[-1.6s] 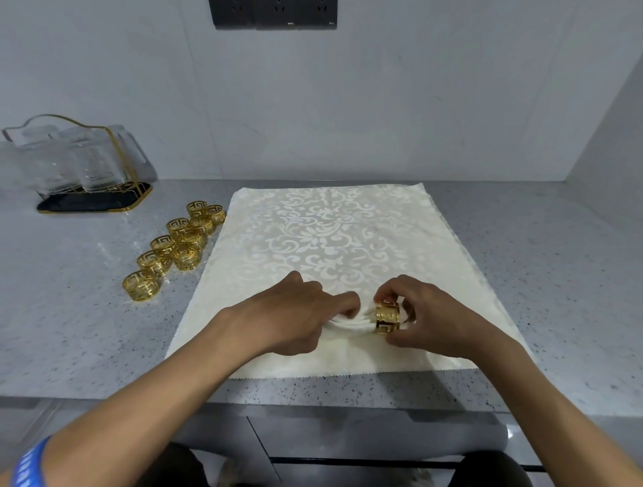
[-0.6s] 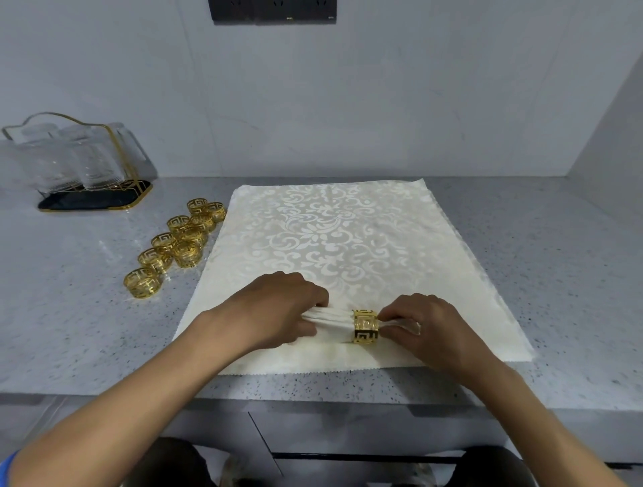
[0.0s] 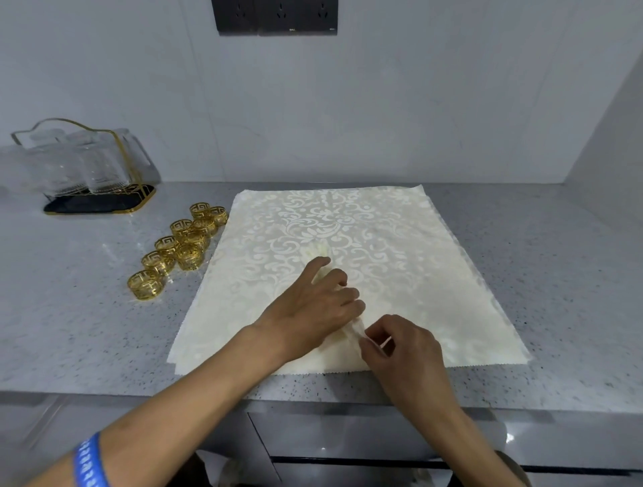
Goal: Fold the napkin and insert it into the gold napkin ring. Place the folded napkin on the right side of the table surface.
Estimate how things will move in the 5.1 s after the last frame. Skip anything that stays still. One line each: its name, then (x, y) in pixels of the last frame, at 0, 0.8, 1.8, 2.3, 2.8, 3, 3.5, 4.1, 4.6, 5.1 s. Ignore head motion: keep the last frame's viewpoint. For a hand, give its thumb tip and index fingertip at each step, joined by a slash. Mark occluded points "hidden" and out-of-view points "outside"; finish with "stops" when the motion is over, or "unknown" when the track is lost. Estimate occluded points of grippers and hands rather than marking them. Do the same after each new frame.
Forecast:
cream cloth napkin: (350, 323) (343, 301) (348, 301) (345, 297) (404, 229) (446, 175) (445, 179) stops
gold napkin ring: (355, 319) (344, 307) (347, 309) (341, 304) (412, 245) (452, 190) (447, 191) stops
left hand: (311, 322)/(349, 307) (319, 291)/(322, 286) (325, 253)/(338, 240) (333, 327)/(321, 316) (358, 266)/(361, 265) (366, 244)/(364, 241) (363, 251)/(363, 247) (334, 283)/(333, 279) (290, 346)/(286, 347) (297, 317)/(284, 315)
right hand: (364, 341)/(370, 346) (355, 291)/(358, 282) (365, 248)/(358, 242) (341, 295)/(378, 323) (418, 248)/(433, 266) (457, 194)/(469, 210) (449, 192)/(458, 202) (395, 319)/(394, 307) (399, 343)/(399, 348) (387, 336)/(387, 328)

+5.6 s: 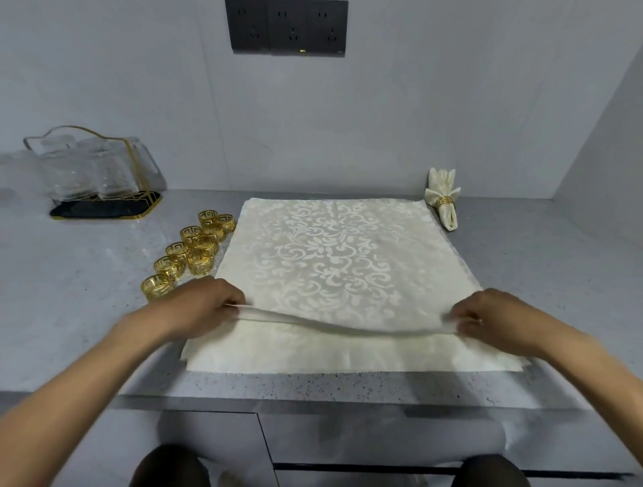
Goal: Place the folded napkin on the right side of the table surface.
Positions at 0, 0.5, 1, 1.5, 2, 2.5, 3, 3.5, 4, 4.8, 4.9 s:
cream cloth napkin: (344, 269) (344, 284) (343, 286) (344, 302) (342, 316) (342, 312) (340, 297) (346, 297) (352, 296) (354, 303) (354, 302)
left hand: (236, 311)/(236, 321) (236, 307)/(234, 310) (290, 316)/(296, 291) (282, 340)/(292, 319) (241, 278)/(235, 273) (243, 252)/(244, 251) (297, 287)/(300, 285) (243, 338)/(236, 304) (244, 333)/(245, 309) (246, 256)/(254, 246) (250, 255)/(259, 240)
right hand: (459, 330)/(451, 331) (476, 320)/(468, 321) (412, 316)/(404, 291) (418, 330)/(406, 329) (427, 273)/(420, 266) (427, 250)/(426, 250) (386, 276)/(384, 268) (442, 329)/(449, 306) (306, 334)/(303, 316) (302, 336)/(292, 313) (313, 324)/(306, 302)

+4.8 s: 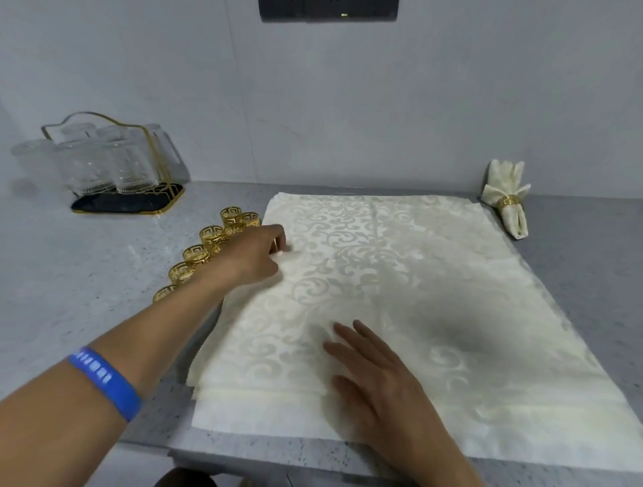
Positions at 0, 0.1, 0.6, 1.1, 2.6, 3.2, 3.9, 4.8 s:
cream cloth napkin: (392, 316) (392, 317) (403, 327) (388, 326) (392, 336) (397, 332) (397, 327) (398, 323)
left hand: (271, 265)/(281, 254) (276, 266)/(287, 249) (352, 364)/(378, 324) (312, 369)/(324, 318) (204, 399)/(206, 395) (242, 371)/(252, 354) (336, 347)/(329, 299) (347, 353)/(338, 302)
right hand: (338, 379)/(325, 347) (353, 368)/(345, 337) (367, 307)/(360, 328) (363, 339)/(362, 329) (382, 347)/(370, 355) (383, 351)/(368, 357) (344, 281)/(350, 254) (514, 277)/(534, 275)

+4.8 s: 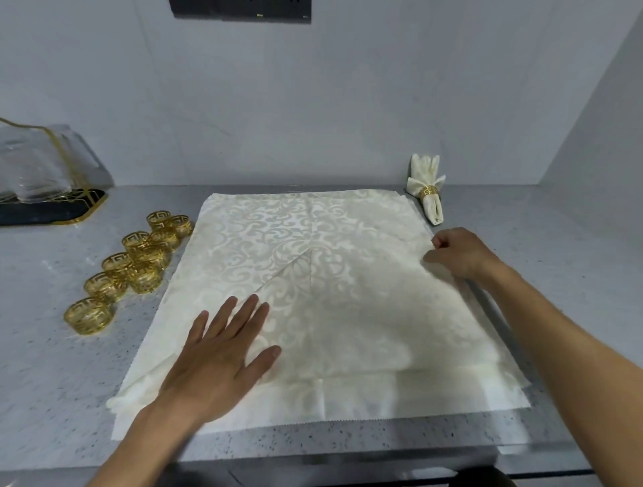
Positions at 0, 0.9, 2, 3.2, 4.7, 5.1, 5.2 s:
cream cloth napkin: (327, 311) (312, 326) (324, 353) (326, 329) (340, 321) (333, 332) (337, 333)
left hand: (274, 344)/(267, 297) (318, 382)/(323, 377) (351, 414)/(353, 408) (256, 339)/(247, 353) (364, 389)/(362, 367) (331, 394)/(320, 404) (332, 393)/(319, 406)
right hand: (428, 259)/(443, 256) (357, 354)/(340, 344) (385, 341)/(376, 345) (325, 373)/(342, 398) (432, 315)/(432, 300) (458, 349)/(445, 335) (454, 330)/(442, 325)

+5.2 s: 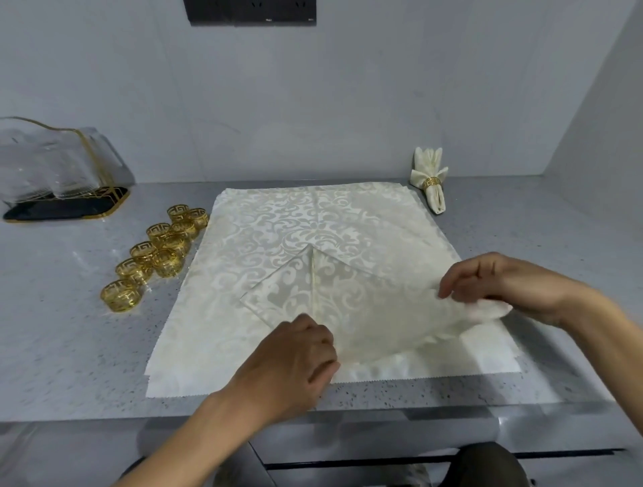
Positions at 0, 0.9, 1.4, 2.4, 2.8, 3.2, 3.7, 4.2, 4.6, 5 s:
cream cloth napkin: (342, 306) (316, 301) (317, 302) (323, 303) (329, 302) (331, 305) (330, 306) (320, 304) stops
left hand: (338, 358)/(327, 371) (337, 355)/(336, 348) (254, 297)/(259, 303) (305, 331)/(301, 325) (328, 296)/(321, 265) (322, 296)/(322, 270) (322, 326)/(317, 300) (287, 322)/(293, 331) (286, 311)/(298, 324) (302, 322)/(290, 326)
right hand: (448, 301)/(438, 297) (332, 263)/(324, 254) (365, 323)/(362, 322) (353, 327)/(367, 324) (355, 325)/(371, 332) (341, 293)/(347, 263) (367, 331)/(361, 330) (354, 321)/(362, 342) (349, 337)/(362, 339) (352, 327)/(368, 349)

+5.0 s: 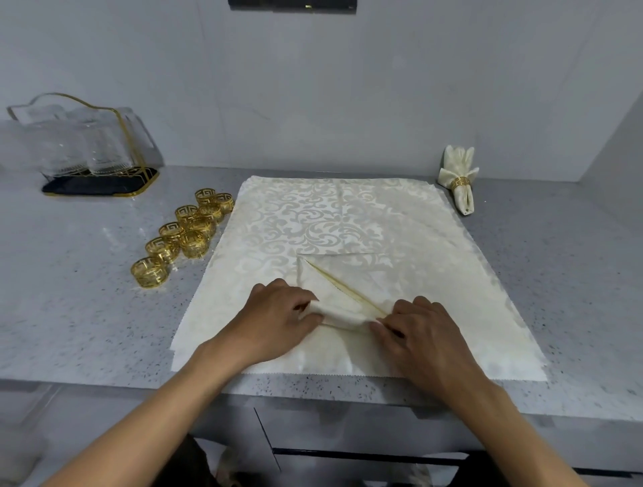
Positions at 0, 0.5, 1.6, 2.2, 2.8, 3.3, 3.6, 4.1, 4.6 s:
cream cloth napkin: (346, 295) (349, 292) (362, 308) (374, 320) (378, 326) (375, 320) (376, 320) (371, 323) (362, 321)
left hand: (325, 312)/(312, 315) (322, 289)/(316, 292) (363, 302)/(335, 310) (361, 328)/(350, 309) (368, 335)/(372, 317) (375, 329)/(366, 325) (373, 331)/(369, 322) (363, 317)/(377, 323) (359, 317)/(363, 311)
right hand: (375, 321)/(389, 344) (384, 323)/(394, 331) (433, 312)/(400, 290) (406, 350)/(409, 349) (423, 350)/(399, 342) (394, 316)/(390, 301) (397, 307)/(393, 295) (390, 310)/(394, 308) (367, 374)/(376, 372)

